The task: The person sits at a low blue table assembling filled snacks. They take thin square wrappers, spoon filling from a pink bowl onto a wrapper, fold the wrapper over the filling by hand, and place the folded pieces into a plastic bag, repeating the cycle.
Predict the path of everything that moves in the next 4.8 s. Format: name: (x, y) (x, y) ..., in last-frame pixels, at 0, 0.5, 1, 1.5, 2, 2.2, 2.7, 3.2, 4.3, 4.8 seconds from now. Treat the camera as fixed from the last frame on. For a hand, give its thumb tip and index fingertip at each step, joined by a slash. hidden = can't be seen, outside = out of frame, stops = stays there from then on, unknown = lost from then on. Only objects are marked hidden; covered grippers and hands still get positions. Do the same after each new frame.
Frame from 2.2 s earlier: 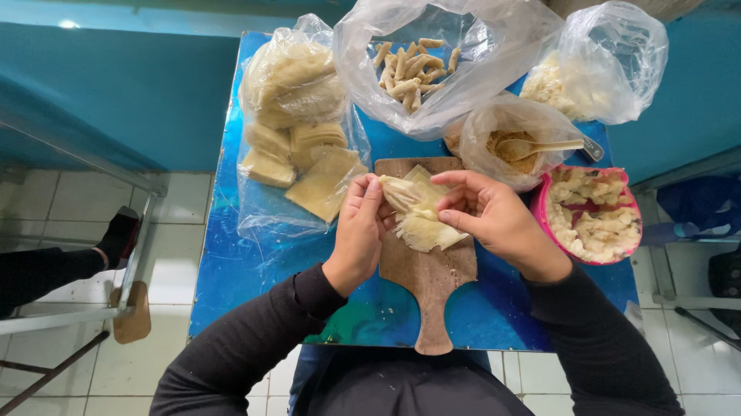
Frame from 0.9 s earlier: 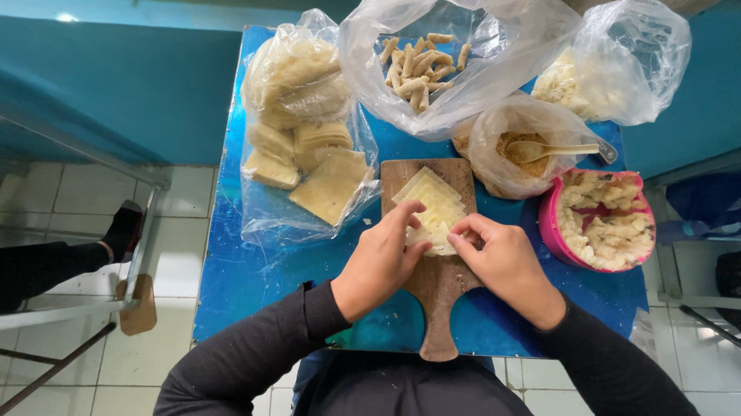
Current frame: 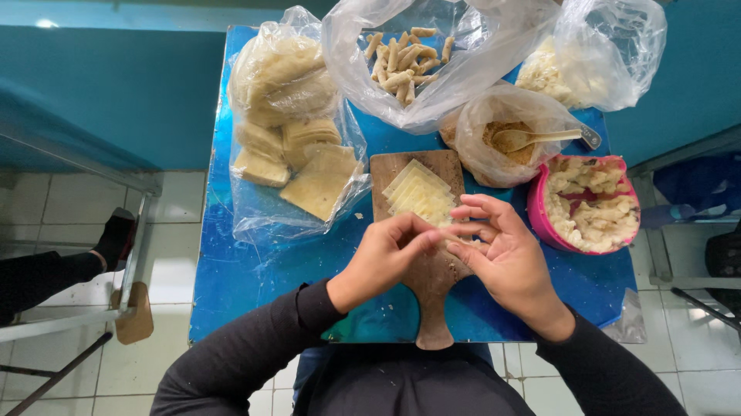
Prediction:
torn wrapper scrap: (452, 237) (444, 268) (449, 228) (443, 257) stops
left hand: (437, 241)/(436, 235) (433, 272)/(420, 267) (414, 288)/(420, 283) (413, 233)/(423, 229) (415, 228)/(416, 221) (414, 238)/(413, 231) (410, 239)/(413, 235) (409, 238)/(411, 236) (404, 225)/(389, 180) (404, 224)/(387, 181)
right hand: (456, 249)/(465, 198) (447, 272)/(445, 229) (453, 231)/(446, 212) (450, 265)/(447, 241) (559, 264)/(581, 225) (566, 263)/(579, 243) (566, 263)/(580, 243) (504, 246)/(474, 220) (442, 167)/(407, 146) (436, 178)/(402, 158)

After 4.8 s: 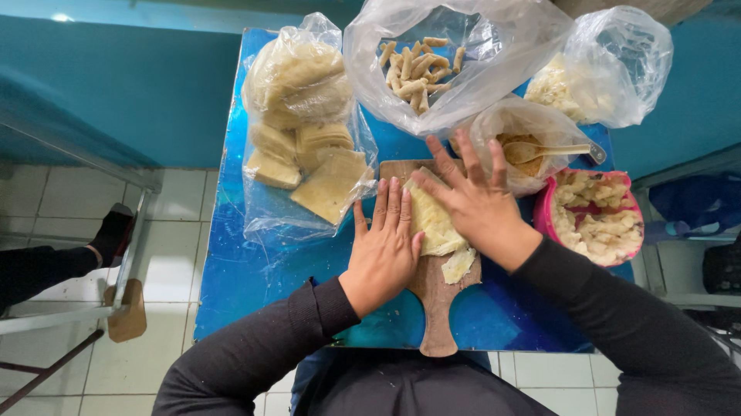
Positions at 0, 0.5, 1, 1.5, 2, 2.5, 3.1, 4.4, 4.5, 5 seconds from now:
small plastic spoon: (542, 150) (542, 150) (542, 150) (538, 151) (534, 151) (560, 149) (459, 242) (534, 155) (535, 156) (526, 190)
left hand: (419, 234)/(404, 190) (418, 234)/(405, 190) (414, 239)/(404, 191) (434, 239)/(407, 182) (416, 248)/(401, 237) (412, 246)/(403, 238) (417, 243)/(408, 234) (419, 244)/(417, 229) stops
right hand: (452, 190)/(419, 168) (465, 186)/(434, 158) (484, 229)/(443, 208) (540, 191)/(523, 172) (540, 142)/(543, 134) (594, 139)/(584, 142) (489, 267)/(472, 251) (557, 147)/(553, 144) (551, 148)/(548, 145) (567, 185)/(555, 185)

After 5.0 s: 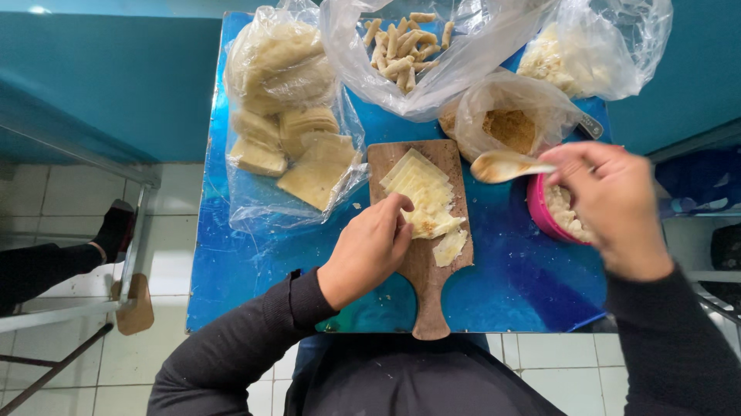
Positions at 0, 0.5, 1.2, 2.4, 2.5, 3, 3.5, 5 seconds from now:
small plastic spoon: (518, 168) (449, 229) hidden (501, 138) stops
left hand: (409, 227)/(406, 208) (411, 226)/(408, 206) (416, 222)/(422, 202) (419, 229)/(425, 215) (418, 230)/(423, 216) (416, 234)/(421, 230) (419, 228)/(416, 220) (418, 219)/(418, 216)
right hand: (559, 160)/(547, 161) (477, 254)/(461, 239) (513, 181)/(507, 151) (448, 232)/(448, 224) (444, 230)/(443, 221) (433, 232)/(435, 219) (435, 220)/(436, 215) (433, 224)/(434, 218)

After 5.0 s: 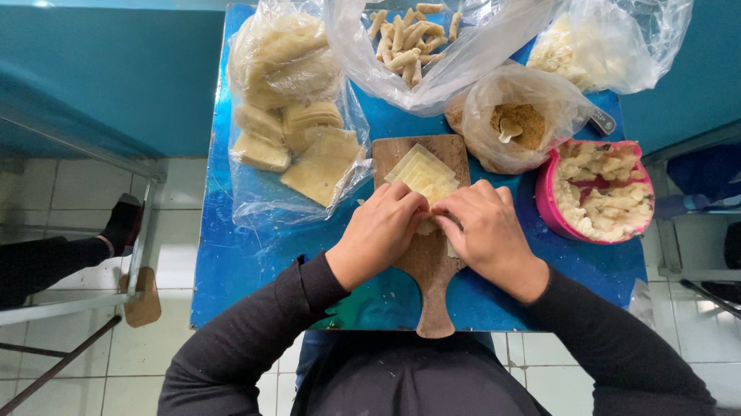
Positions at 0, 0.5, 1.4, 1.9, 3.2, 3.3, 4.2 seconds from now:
thin wrapper rolled with filling: (430, 211) (429, 207) (428, 193) (442, 177) (403, 60) stops
left hand: (422, 215)/(423, 212) (416, 214)/(421, 208) (419, 210)/(417, 190) (417, 216)/(411, 198) (428, 235)/(433, 222) (432, 251)/(448, 234) (429, 220)/(427, 210)
right hand: (438, 220)/(439, 214) (437, 221)/(438, 212) (447, 200)/(433, 189) (450, 180)/(449, 162) (479, 238)/(471, 223) (473, 251)/(471, 237) (457, 208)/(457, 200)

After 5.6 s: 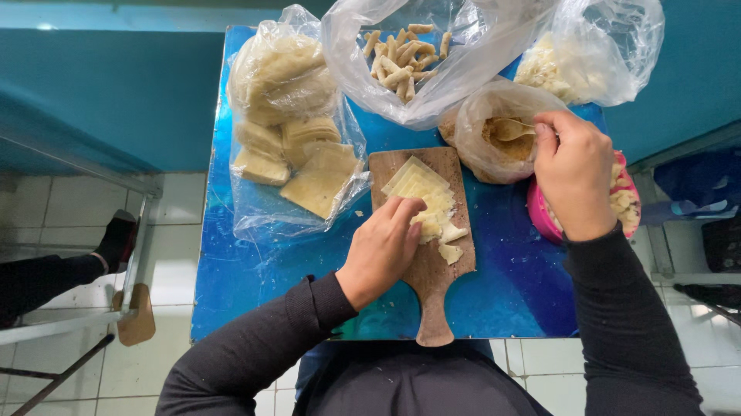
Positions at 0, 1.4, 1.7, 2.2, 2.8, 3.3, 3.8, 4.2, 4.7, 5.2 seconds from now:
small plastic spoon: (523, 131) (455, 214) (459, 212) (504, 145) stops
left hand: (418, 226)/(421, 208) (406, 227)/(399, 224) (410, 226)/(406, 217) (421, 222)/(421, 200) (420, 231)/(426, 203) (415, 233)/(424, 226) (416, 241)/(420, 230) (426, 218)/(418, 217) (422, 226)/(421, 219) (417, 226)/(420, 218)
right hand: (537, 121)/(536, 122) (490, 231)/(480, 219) (498, 222)/(490, 214) (521, 176)/(515, 144) (447, 235)/(456, 230) (448, 240)/(435, 226) (435, 221)/(438, 216) (439, 223)/(436, 216) (441, 230)/(436, 218) (439, 238)/(436, 217)

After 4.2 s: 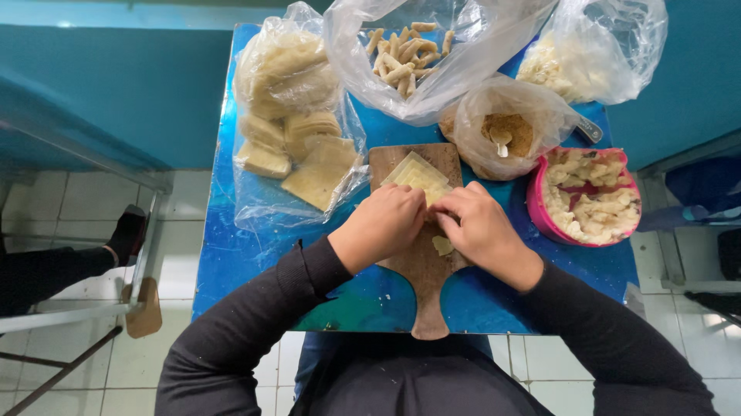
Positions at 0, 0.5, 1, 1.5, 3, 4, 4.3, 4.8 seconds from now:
small plastic spoon: (501, 141) (501, 141) (501, 141) (501, 141) (501, 141) (519, 131) (523, 129) (532, 134)
thin wrapper rolled with filling: (428, 209) (427, 210) (428, 212) (429, 208) (424, 181) (437, 185) (439, 184) (402, 73)
left hand: (424, 213)/(416, 211) (420, 220)/(418, 213) (415, 220)/(418, 212) (414, 206)/(417, 204) (411, 195)/(420, 172) (436, 189)/(438, 175) (435, 186)/(442, 171) (411, 93)/(421, 64)
right hand: (437, 217)/(434, 210) (438, 224)/(433, 212) (436, 232)/(433, 211) (438, 210)/(442, 205) (445, 189)/(430, 165) (506, 138)/(508, 136) (532, 130)/(536, 128) (555, 122)/(547, 125)

